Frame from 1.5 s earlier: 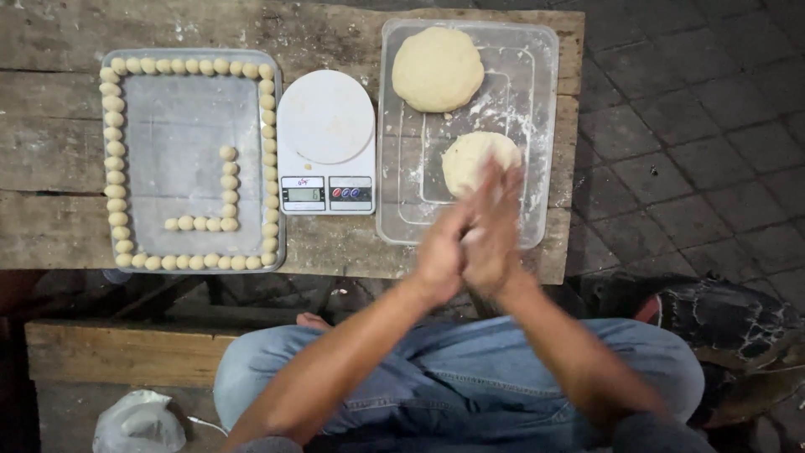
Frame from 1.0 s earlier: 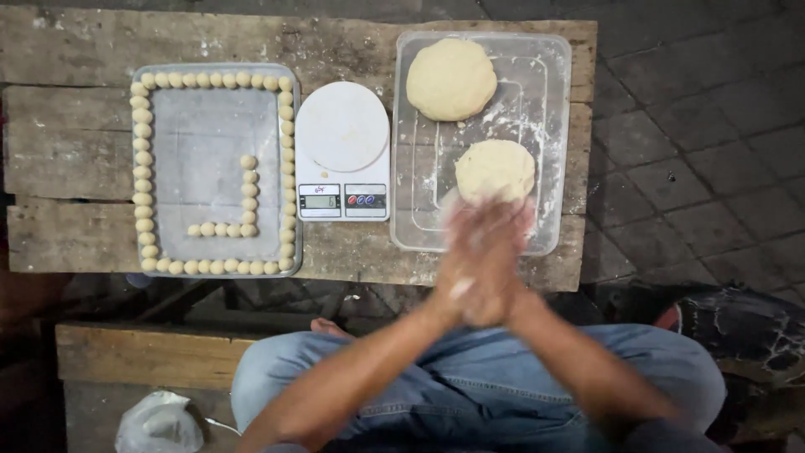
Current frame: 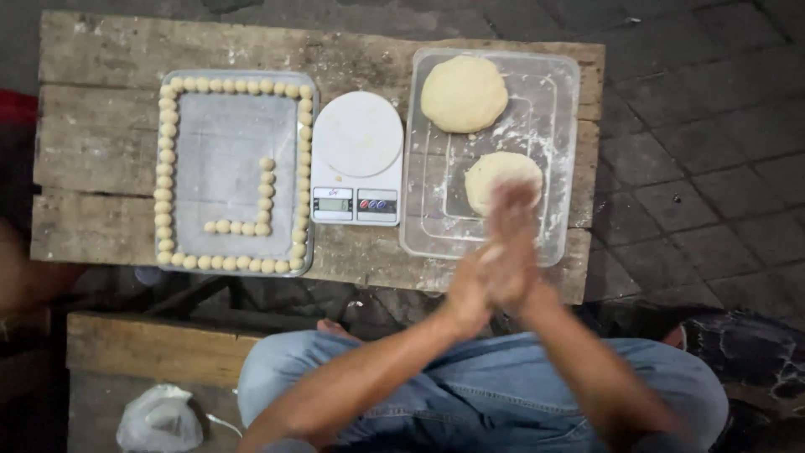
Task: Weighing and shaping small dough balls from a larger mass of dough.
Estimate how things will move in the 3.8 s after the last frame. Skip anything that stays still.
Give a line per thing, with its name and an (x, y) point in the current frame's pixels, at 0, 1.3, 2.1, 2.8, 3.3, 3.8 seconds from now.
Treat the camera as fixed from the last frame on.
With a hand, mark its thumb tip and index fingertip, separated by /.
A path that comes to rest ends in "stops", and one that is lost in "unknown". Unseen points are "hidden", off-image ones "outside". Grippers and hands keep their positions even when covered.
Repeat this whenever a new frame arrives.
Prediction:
small dough ball: hidden hidden (174, 214) (193, 229) stops
left hand: (504, 246)/(511, 209) (505, 240)/(513, 200) (182, 215)/(174, 196) (198, 231)/(188, 212) (183, 235)/(189, 222) (178, 233)/(182, 214)
right hand: (491, 228)/(507, 197) (500, 238)/(533, 171) (525, 199)/(547, 158) (513, 195)/(523, 160) (509, 195)/(519, 163) (515, 190)/(522, 166)

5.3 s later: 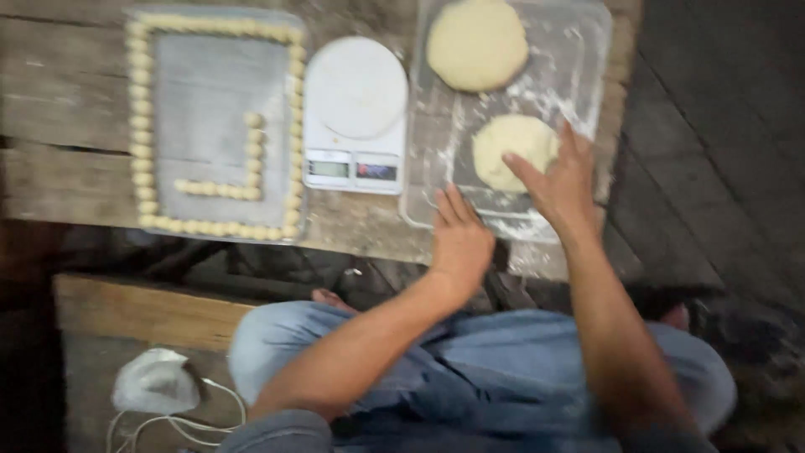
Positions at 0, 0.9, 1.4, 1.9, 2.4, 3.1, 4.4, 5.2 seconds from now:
smaller pale dough lump: (514, 152) (485, 185) (510, 190) (488, 173) (523, 201) (538, 166) (531, 146) (536, 150)
left hand: (474, 223)/(461, 197) (470, 225)/(468, 205) (469, 228)/(469, 210) (471, 235)/(472, 207) (469, 234)/(473, 210) (470, 233)/(474, 208) (458, 240)/(473, 213) (464, 236)/(475, 215)
right hand: (506, 158)/(561, 124) (449, 187)/(483, 158) (496, 185)/(533, 165) (452, 179)/(477, 144) (515, 199)/(555, 185) (530, 163)/(578, 154) (507, 134)/(562, 101) (505, 167)/(537, 140)

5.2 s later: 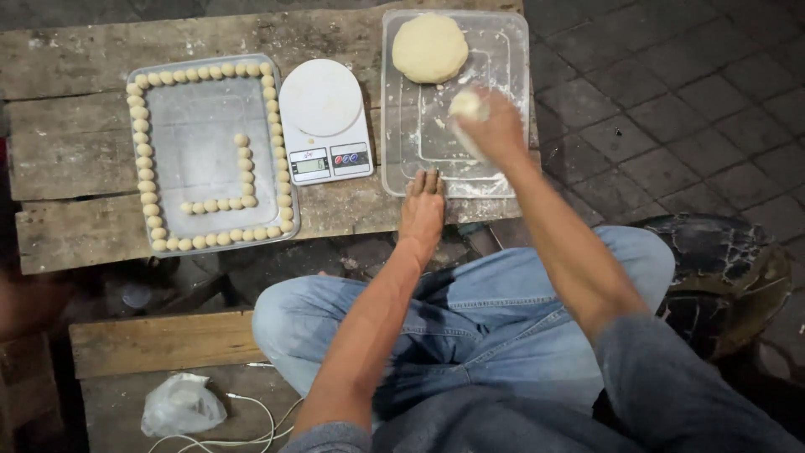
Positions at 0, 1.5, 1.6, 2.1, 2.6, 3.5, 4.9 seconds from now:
smaller pale dough lump: (472, 108) (463, 140) (463, 140) (464, 132) (468, 131) (462, 129) (454, 122)
left hand: (436, 200)/(441, 180) (437, 196)/(440, 182) (439, 197)/(441, 180) (440, 198)/(440, 179) (436, 86)/(423, 45) (470, 186)/(479, 134) (436, 111)/(433, 104)
right hand: (452, 127)/(471, 102) (465, 89)/(471, 75) (509, 68)/(508, 60) (479, 138)/(491, 119) (480, 136)/(491, 117) (483, 140)/(490, 130) (477, 106)/(476, 93)

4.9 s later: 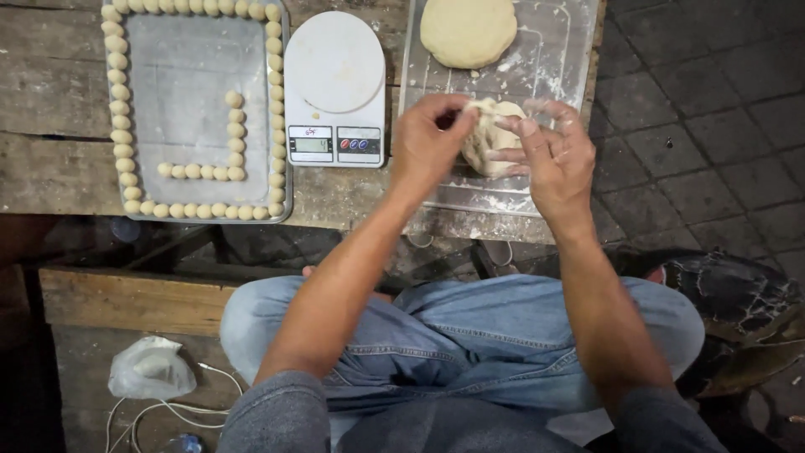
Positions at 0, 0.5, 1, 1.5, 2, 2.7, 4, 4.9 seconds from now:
small dough ball: (472, 109) (349, 71) (329, 66) (329, 71) (329, 71) (329, 71) (332, 63) (512, 109)
left hand: (474, 112)/(472, 101) (328, 81)/(333, 72) (331, 80)/(312, 59) (442, 87)/(438, 94) (503, 136)/(506, 135) (503, 136)/(498, 124) (329, 75)/(315, 43) (507, 116)/(505, 114)
right hand: (527, 122)/(530, 102) (534, 115)/(538, 101) (538, 112)/(539, 103) (551, 107)/(559, 107) (510, 130)/(512, 123) (515, 136)/(512, 120) (516, 124)/(518, 110) (513, 125)/(526, 106)

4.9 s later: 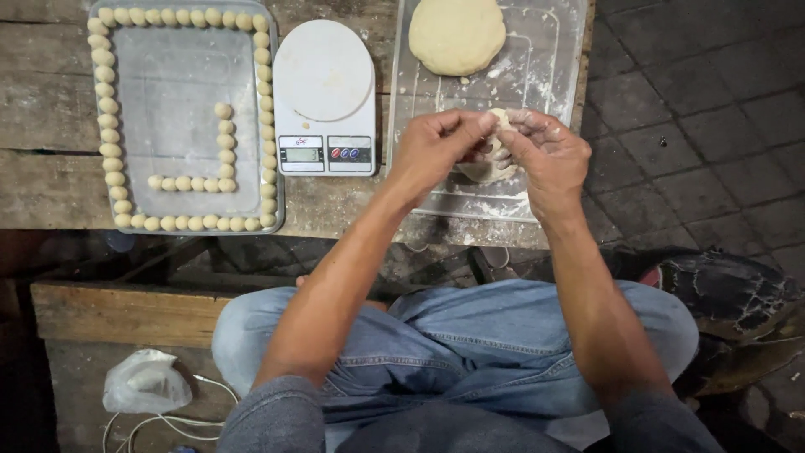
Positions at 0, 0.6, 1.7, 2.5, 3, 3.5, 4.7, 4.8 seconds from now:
small dough ball: (499, 120) hidden hidden hidden hidden hidden (204, 93) (208, 95)
left hand: (494, 127)/(493, 125) (483, 117)/(499, 109) (524, 171)/(549, 180) (509, 151)/(527, 153) (490, 155)/(513, 130) (498, 127)/(521, 120) (216, 86)/(206, 81) (217, 89)/(206, 92)
right hand: (502, 133)/(515, 114) (478, 147)/(483, 137) (476, 185)/(501, 153) (538, 226)/(510, 171) (489, 186)/(493, 133) (492, 173)/(506, 101) (533, 125)/(536, 83) (534, 125)/(538, 84)

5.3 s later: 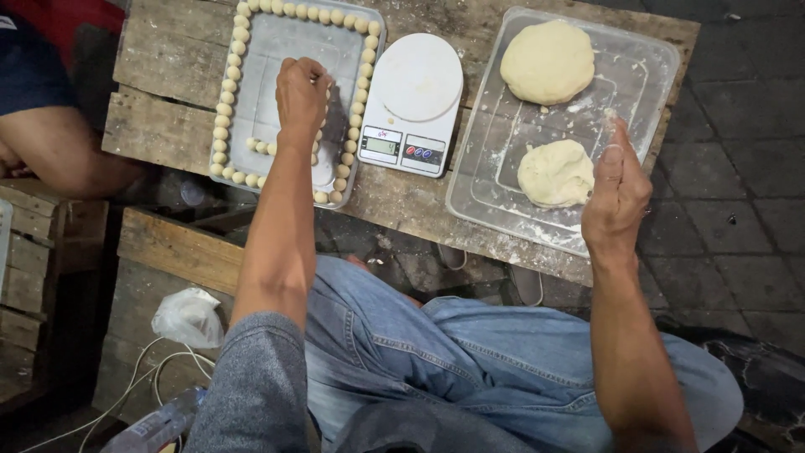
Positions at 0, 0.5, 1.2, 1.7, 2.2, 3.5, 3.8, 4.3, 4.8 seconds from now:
smaller pale dough lump: (555, 174) (555, 174) (556, 175) (557, 174) (554, 173) (628, 90) stops
larger yellowish dough lump: (547, 62) (547, 62) (547, 62) (547, 62) (547, 62) (547, 62) (547, 62) (549, 64) (516, 159)
left hand: (322, 76)/(320, 73) (328, 70)/(330, 80) (498, 220)/(500, 191) (495, 215)/(500, 193) (485, 221)/(495, 183) (490, 220)/(498, 182) (483, 219)/(498, 185) (488, 214)/(501, 182) (497, 214)/(495, 202)
right hand: (615, 153)/(619, 121) (614, 151)/(620, 142) (528, 179)/(584, 143) (672, 147)/(643, 133) (558, 160)/(595, 140) (612, 112)/(636, 63) (647, 49)/(651, 42) (536, 61)/(583, 20) (522, 203)/(526, 174)

